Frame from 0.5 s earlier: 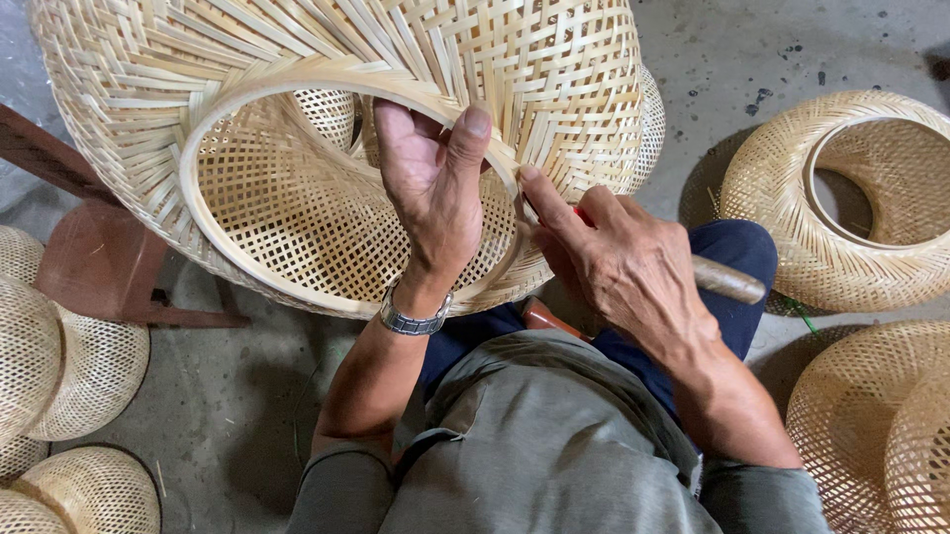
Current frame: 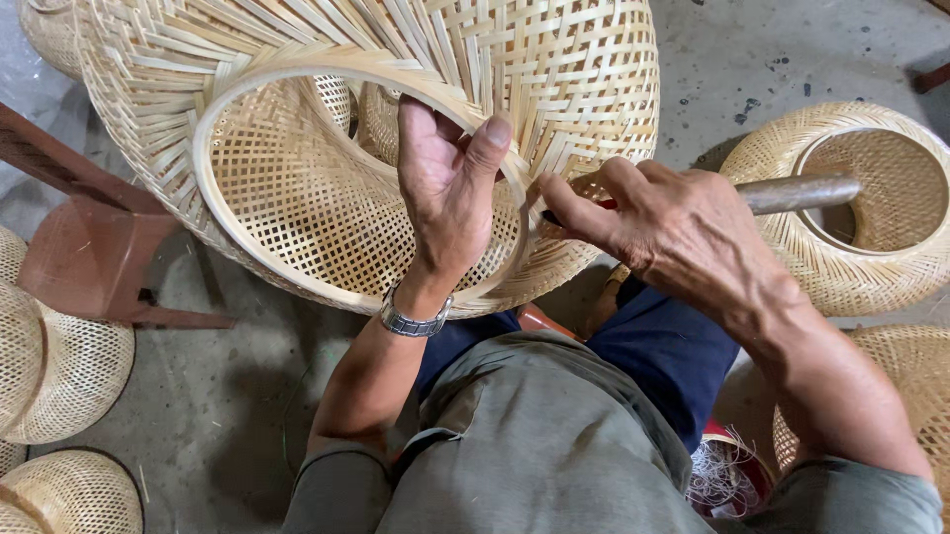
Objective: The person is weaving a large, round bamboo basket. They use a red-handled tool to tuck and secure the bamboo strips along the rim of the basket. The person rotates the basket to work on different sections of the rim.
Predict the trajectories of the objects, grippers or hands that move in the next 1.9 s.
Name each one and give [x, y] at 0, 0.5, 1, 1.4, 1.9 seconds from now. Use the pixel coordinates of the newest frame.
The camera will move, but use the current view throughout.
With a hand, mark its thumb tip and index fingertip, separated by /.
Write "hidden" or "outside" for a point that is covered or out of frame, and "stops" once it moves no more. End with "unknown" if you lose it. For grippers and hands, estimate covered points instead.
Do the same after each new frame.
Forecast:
large round woven bamboo basket: [371, 133] [378, 127] [392, 118] [461, 86] [638, 34]
red-handled metal tool: [727, 202] [732, 205] [672, 259] [609, 295] [580, 281]
left hand: [497, 130]/[465, 74] [490, 128]/[472, 88] [457, 103]/[444, 55] [506, 6]/outside outside
right hand: [616, 207]/[546, 180] [611, 212]/[552, 184] [647, 216]/[663, 173] [644, 216]/[605, 228] [639, 197]/[609, 203]

